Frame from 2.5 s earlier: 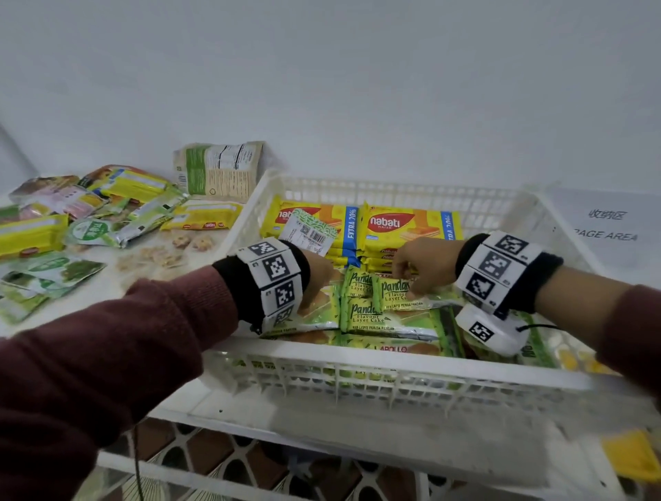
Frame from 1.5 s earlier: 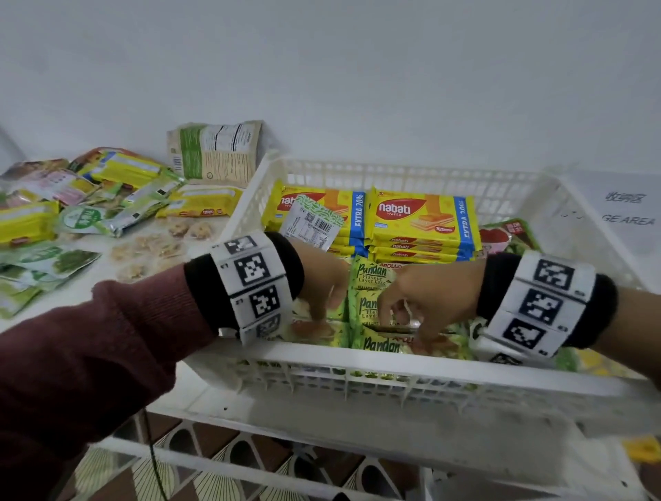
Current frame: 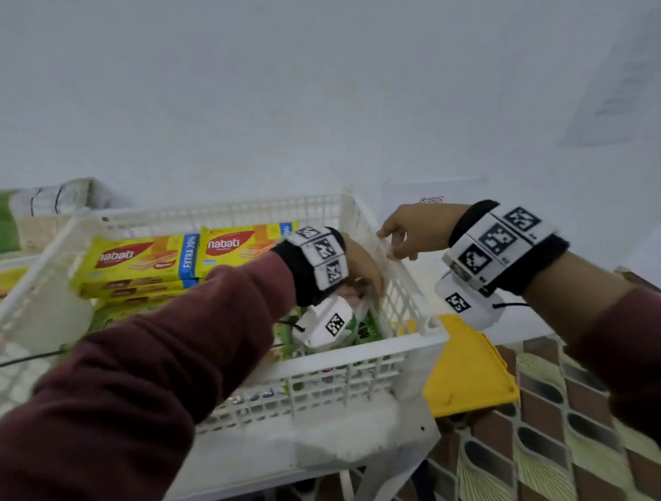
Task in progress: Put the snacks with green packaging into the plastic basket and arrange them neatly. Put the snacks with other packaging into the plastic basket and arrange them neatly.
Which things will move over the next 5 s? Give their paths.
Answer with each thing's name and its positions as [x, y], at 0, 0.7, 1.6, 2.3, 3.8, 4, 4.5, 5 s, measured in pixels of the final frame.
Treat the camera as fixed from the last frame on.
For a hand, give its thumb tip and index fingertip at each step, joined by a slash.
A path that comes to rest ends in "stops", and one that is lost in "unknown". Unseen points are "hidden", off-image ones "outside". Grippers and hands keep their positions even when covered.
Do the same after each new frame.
left hand: [375, 291]/[366, 290] [366, 336]/[368, 289] [306, 203]/[301, 177] outside outside outside outside outside
right hand: [382, 255]/[377, 233] [380, 254]/[375, 233] [302, 204]/[296, 189] outside outside outside outside outside

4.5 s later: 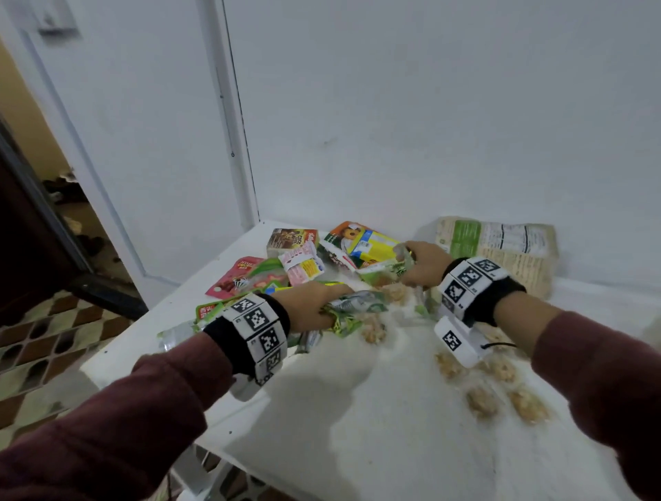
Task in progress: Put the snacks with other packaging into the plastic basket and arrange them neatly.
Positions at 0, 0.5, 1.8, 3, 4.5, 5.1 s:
green and white vegetable pouch: [390, 269] [411, 283] [606, 211] outside outside outside
green and white vegetable pouch: [356, 304] [365, 307] [533, 187] outside outside outside
left hand: [331, 315]/[354, 286] [342, 323]/[362, 292] [526, 238]/[526, 185] outside outside outside
right hand: [406, 280]/[403, 265] [424, 293]/[435, 271] [594, 245]/[627, 234] outside outside outside

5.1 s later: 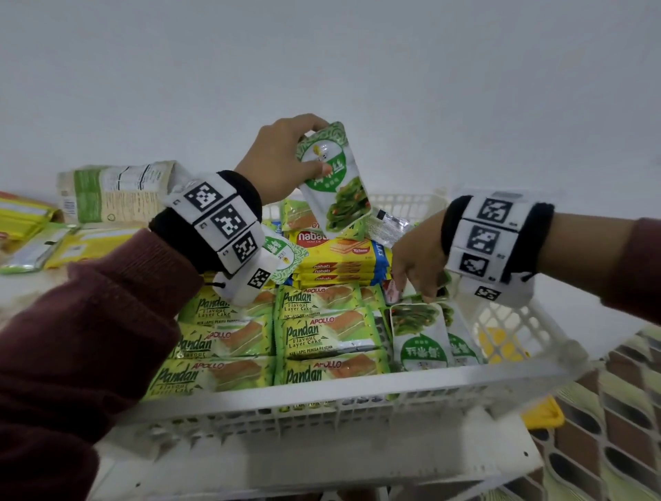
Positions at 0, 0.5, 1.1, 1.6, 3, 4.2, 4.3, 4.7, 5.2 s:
green and white vegetable pouch: [418, 333] [433, 358] [407, 345] [407, 345] [407, 345] hidden hidden hidden hidden
green and white vegetable pouch: [335, 178] [329, 199] [453, 272] [473, 334] [449, 337] stops
green and white vegetable pouch: [281, 254] [281, 254] [281, 254] [281, 254] [249, 251] [403, 336] [416, 343] stops
green Pandan cake packet: [306, 217] [306, 217] [306, 217] [306, 217] [306, 217] [306, 217] [306, 217] [306, 217] [322, 236]
green Pandan cake packet: hidden hidden hidden hidden hidden [256, 234] [256, 234] [256, 234] [254, 203]
left hand: [330, 167]/[330, 134] [335, 183]/[334, 153] [434, 236]/[446, 220] [449, 325]/[446, 296] [239, 178]/[230, 181] [233, 234]/[249, 220] [235, 246]/[249, 220] [224, 240]/[251, 214] [241, 192]/[248, 196]
right hand: [424, 297]/[401, 290] [402, 351]/[393, 320] [487, 255]/[494, 236] [486, 275]/[498, 262] [243, 261]/[216, 218] unknown

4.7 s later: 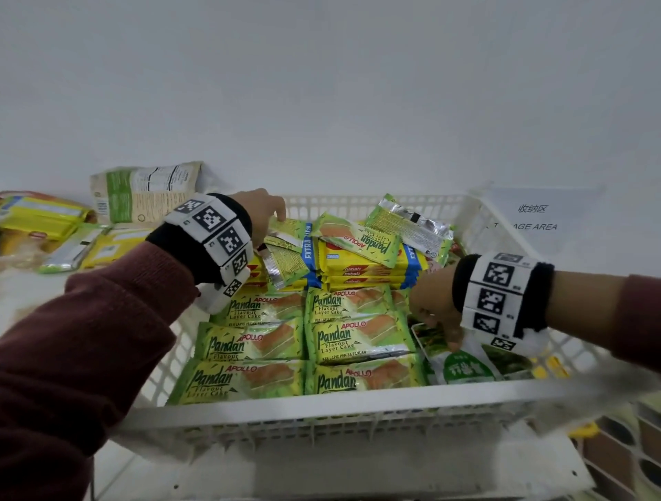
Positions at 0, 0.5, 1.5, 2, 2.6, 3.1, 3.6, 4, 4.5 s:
green Pandan cake packet: [356, 240] [354, 239] [372, 253] [381, 312] [365, 305] [345, 303] [357, 296] stops
green Pandan cake packet: [286, 233] [285, 205] [279, 252] [279, 343] [280, 327] [277, 317] [277, 306] [267, 305] [267, 305]
green Pandan cake packet: [282, 264] [282, 264] [282, 264] [282, 264] [282, 264] [282, 264] [282, 264] [302, 261] [294, 256]
left hand: [253, 242]/[279, 216] [272, 194]/[277, 198] [276, 227]/[264, 168] [279, 313]/[289, 301] [266, 317]/[277, 303] [282, 313]/[273, 301] [286, 312]/[272, 298] [302, 266]/[300, 232] [272, 247]/[297, 234]
right hand: [445, 344]/[440, 325] [357, 246]/[352, 227] [356, 242]/[348, 223] [369, 311]/[344, 293] [352, 286]/[325, 282] [350, 316]/[314, 306] [361, 292]/[333, 287] [405, 222]/[392, 204] [397, 229]/[385, 218]

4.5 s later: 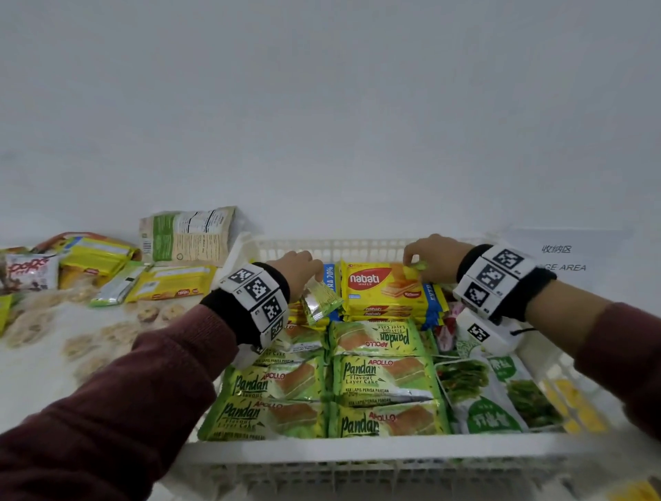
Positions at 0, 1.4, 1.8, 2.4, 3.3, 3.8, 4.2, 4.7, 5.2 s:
green Pandan cake packet: [421, 269] [399, 279] [401, 286] [379, 359] [375, 341] [370, 343] [380, 341] [371, 342] [373, 305]
green Pandan cake packet: [320, 299] [313, 274] [307, 280] [300, 375] [308, 366] [309, 359] [304, 362] stops
left hand: [298, 288]/[321, 275] [312, 254]/[326, 260] [320, 270]/[317, 278] [284, 356]/[288, 365] [294, 386]/[315, 337] [308, 369]/[311, 324] [320, 368]/[312, 326] [309, 381]/[313, 327] [300, 382]/[315, 325]
right hand: [417, 272]/[405, 260] [394, 248]/[386, 244] [384, 250]/[368, 254] [356, 357]/[332, 333] [377, 369]/[336, 349] [383, 372]/[334, 352] [365, 363]/[336, 333] [346, 338]/[327, 331] [373, 275]/[366, 250]

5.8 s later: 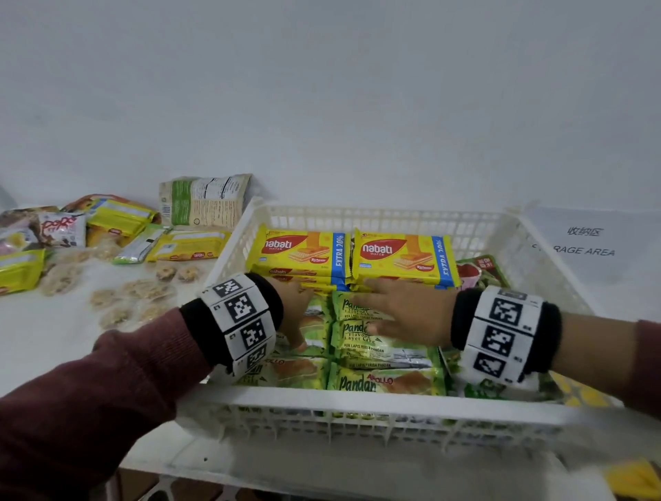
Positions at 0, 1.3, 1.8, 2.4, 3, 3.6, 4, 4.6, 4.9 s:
green Pandan cake packet: [377, 308] [328, 314] hidden hidden hidden hidden hidden hidden hidden
green Pandan cake packet: [310, 322] [248, 307] hidden hidden hidden hidden hidden hidden hidden
yellow Nabati wafer pack: [20, 272] [20, 272] [20, 272] [16, 274] [16, 276] outside [39, 246] [34, 249] [27, 247]
yellow Nabati wafer pack: [189, 245] [189, 245] [189, 245] [183, 248] [193, 232] [108, 177] [133, 211] [129, 218] [115, 211]
left hand: [304, 342]/[310, 285] [64, 223]/[76, 197] outside [20, 279]/[13, 257] [20, 277]/[16, 251] outside [49, 233]/[57, 214] [56, 236]/[33, 237] [54, 233]/[25, 227]
right hand: [365, 326]/[347, 296] [112, 201]/[110, 191] [87, 236]/[85, 220] [156, 252]/[164, 232] [168, 233]/[182, 227] [85, 161]/[85, 165] [108, 191]/[124, 199] [104, 200]/[117, 197] [87, 194]/[100, 189]

